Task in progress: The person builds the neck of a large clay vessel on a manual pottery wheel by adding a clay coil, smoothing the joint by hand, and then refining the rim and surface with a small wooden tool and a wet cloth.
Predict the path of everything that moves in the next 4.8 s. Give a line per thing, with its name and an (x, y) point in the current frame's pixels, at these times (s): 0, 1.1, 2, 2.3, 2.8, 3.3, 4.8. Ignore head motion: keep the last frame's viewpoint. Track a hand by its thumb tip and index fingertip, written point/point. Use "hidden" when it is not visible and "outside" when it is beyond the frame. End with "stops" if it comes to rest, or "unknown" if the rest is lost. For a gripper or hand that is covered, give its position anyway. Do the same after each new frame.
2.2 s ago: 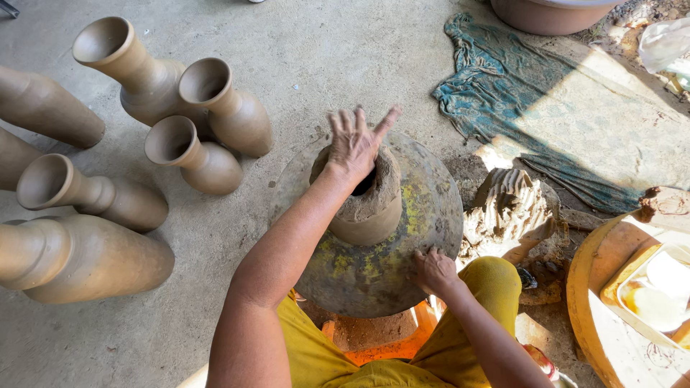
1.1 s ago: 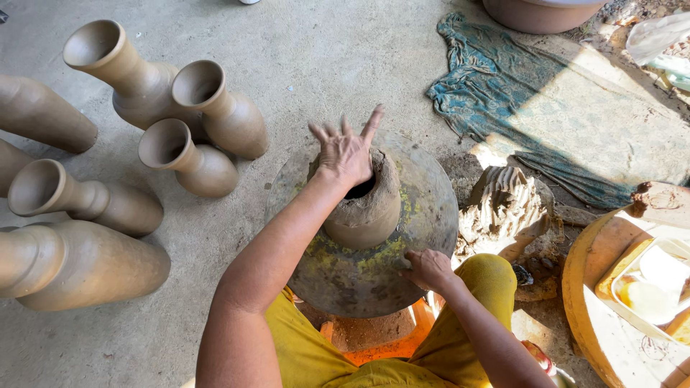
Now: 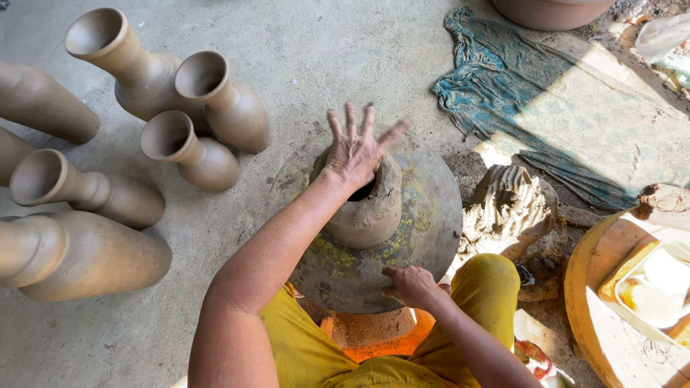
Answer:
left hand: (374, 131)/(403, 106) (360, 137)/(396, 117) (353, 161)/(381, 118) (357, 148)/(390, 117) (353, 149)/(388, 120) (347, 150)/(377, 108) (365, 146)/(396, 111)
right hand: (381, 292)/(383, 271) (400, 270)/(406, 253) (392, 289)/(399, 267) (389, 294)/(393, 271) (399, 285)/(403, 261) (392, 295)/(398, 269) (401, 271)/(409, 255)

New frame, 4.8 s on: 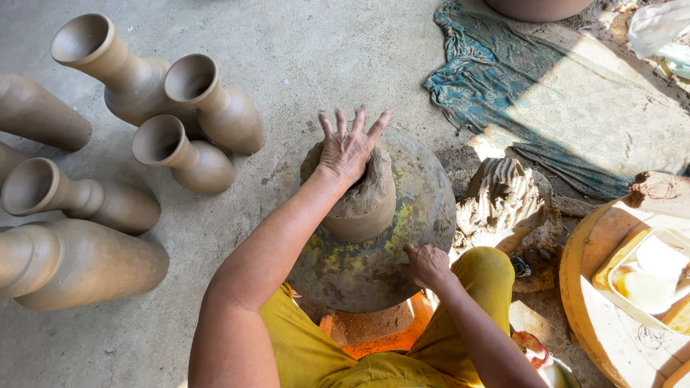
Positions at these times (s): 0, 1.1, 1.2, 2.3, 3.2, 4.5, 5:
round pottery wheel with yellow paint patches: (361, 219) (363, 219) (365, 219) (362, 212) (355, 210) (355, 202) (355, 202)
tall hollow wet clay cylinder: (353, 191) (354, 195) (356, 195) (346, 188) (343, 179) (344, 165) (341, 170)
left hand: (361, 143)/(389, 107) (360, 148)/(388, 108) (363, 148)/(397, 109) (337, 145)/(316, 98) (271, 224)/(258, 233) (393, 318)/(389, 313) (395, 319)/(388, 312)
right hand: (401, 267)/(408, 251) (382, 297)/(388, 274) (380, 299)/(387, 277) (415, 219)/(418, 199) (384, 153)/(384, 145) (387, 157)/(388, 147) (383, 163)/(384, 153)

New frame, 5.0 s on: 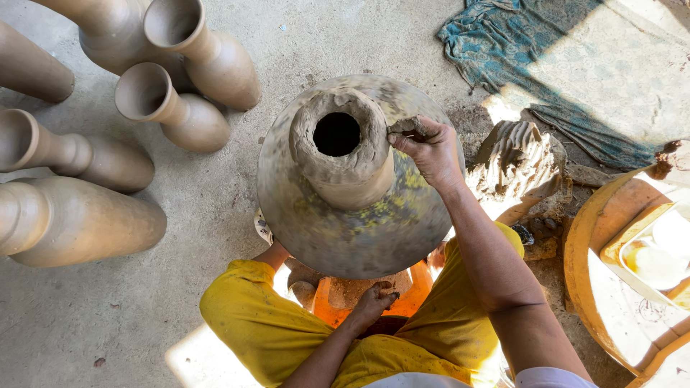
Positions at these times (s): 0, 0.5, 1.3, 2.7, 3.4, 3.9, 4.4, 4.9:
round pottery wheel with yellow paint patches: (360, 178) (360, 178) (360, 178) (360, 178) (360, 178) (356, 204) (349, 187) (330, 180)
tall hollow wet clay cylinder: (343, 148) (344, 156) (346, 171) (346, 171) (346, 171) (346, 171) (327, 166) (338, 152)
left hand: (397, 294)/(390, 286) (396, 295)/(390, 285) (393, 293)/(387, 281) (371, 310)/(369, 298) (340, 311)/(336, 293) (260, 223)/(231, 218) (292, 242)/(284, 255) (391, 297)/(389, 286)
right hand: (391, 139)/(392, 128) (394, 145)/(394, 133) (377, 186)/(374, 181) (526, 343)/(527, 351) (502, 330)/(506, 341) (593, 314)/(593, 299) (298, 174)/(280, 137) (338, 105)/(332, 62)

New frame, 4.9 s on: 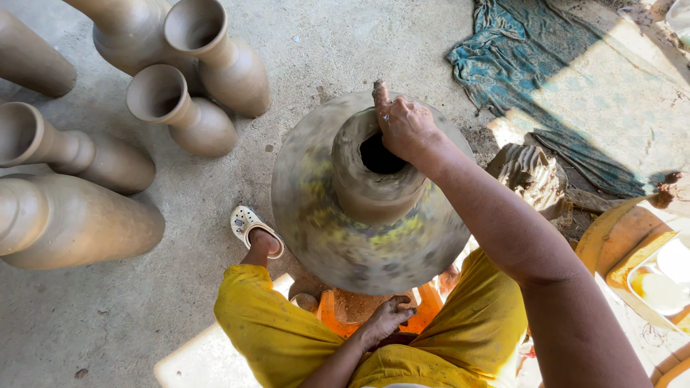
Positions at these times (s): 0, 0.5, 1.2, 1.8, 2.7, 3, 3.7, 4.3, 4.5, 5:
left hand: (413, 311)/(408, 301) (412, 314)/(407, 304) (327, 233)/(323, 232) (282, 216)/(267, 218) (411, 304)/(407, 295) (411, 309)/(403, 300) (412, 312)/(405, 304) (409, 323)/(402, 309) (352, 249)/(351, 246) (309, 240)/(281, 252)
right hand: (388, 123)/(386, 83) (390, 120)/(386, 79) (387, 125)/(375, 83) (385, 124)/(376, 79) (384, 127)/(373, 77) (383, 129)/(370, 80) (390, 122)/(374, 75) (386, 128)/(373, 80) (387, 129)/(377, 82) (390, 125)/(379, 77)

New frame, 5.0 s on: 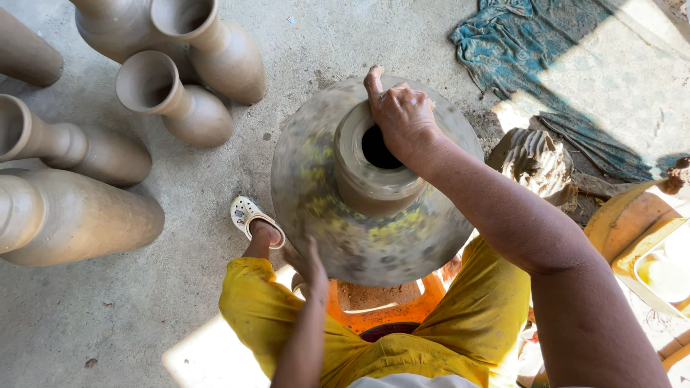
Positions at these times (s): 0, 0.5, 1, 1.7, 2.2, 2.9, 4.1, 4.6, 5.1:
tall hollow wet clay cylinder: (381, 158) (374, 157) (373, 157) (376, 153) (372, 157) (373, 152) (374, 144) (348, 147) (348, 147)
left hand: (309, 234)/(280, 246) (374, 267)/(378, 281) (416, 310)/(409, 294) (338, 258)/(316, 273) (415, 302)/(408, 291) (412, 299)/(405, 290) (409, 294)/(403, 282) (387, 296)/(385, 282) (373, 288)/(367, 273)
right hand: (392, 116)/(380, 65) (389, 115)/(378, 68) (387, 120)/(377, 69) (396, 116)/(383, 65) (392, 118)/(387, 74) (399, 115)/(396, 73) (381, 124)/(413, 85) (584, 189)/(592, 216) (485, 320)/(479, 312)

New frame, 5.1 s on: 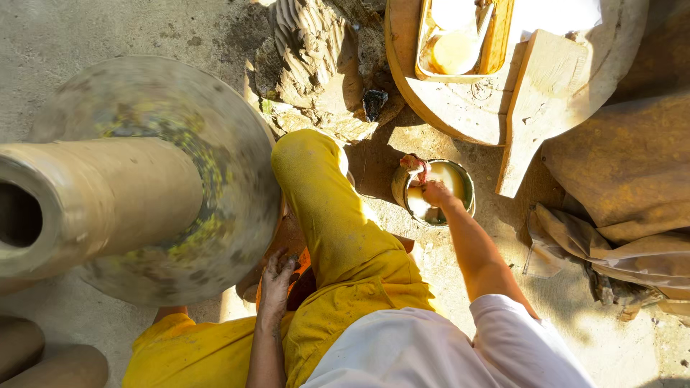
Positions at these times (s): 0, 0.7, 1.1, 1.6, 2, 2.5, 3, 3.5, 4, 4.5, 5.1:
small wet reddish cloth: (414, 167) (414, 167) (416, 174) (459, 185) (429, 199) (431, 190) (427, 190) (425, 194) stops
right hand: (424, 195)/(417, 191) (417, 255)/(419, 235) (406, 168)/(415, 155) (446, 191)/(447, 177) (409, 208)/(411, 200) (418, 181)/(421, 185) (413, 184)/(415, 185) (408, 184)/(416, 189) (407, 190)/(411, 193) stops

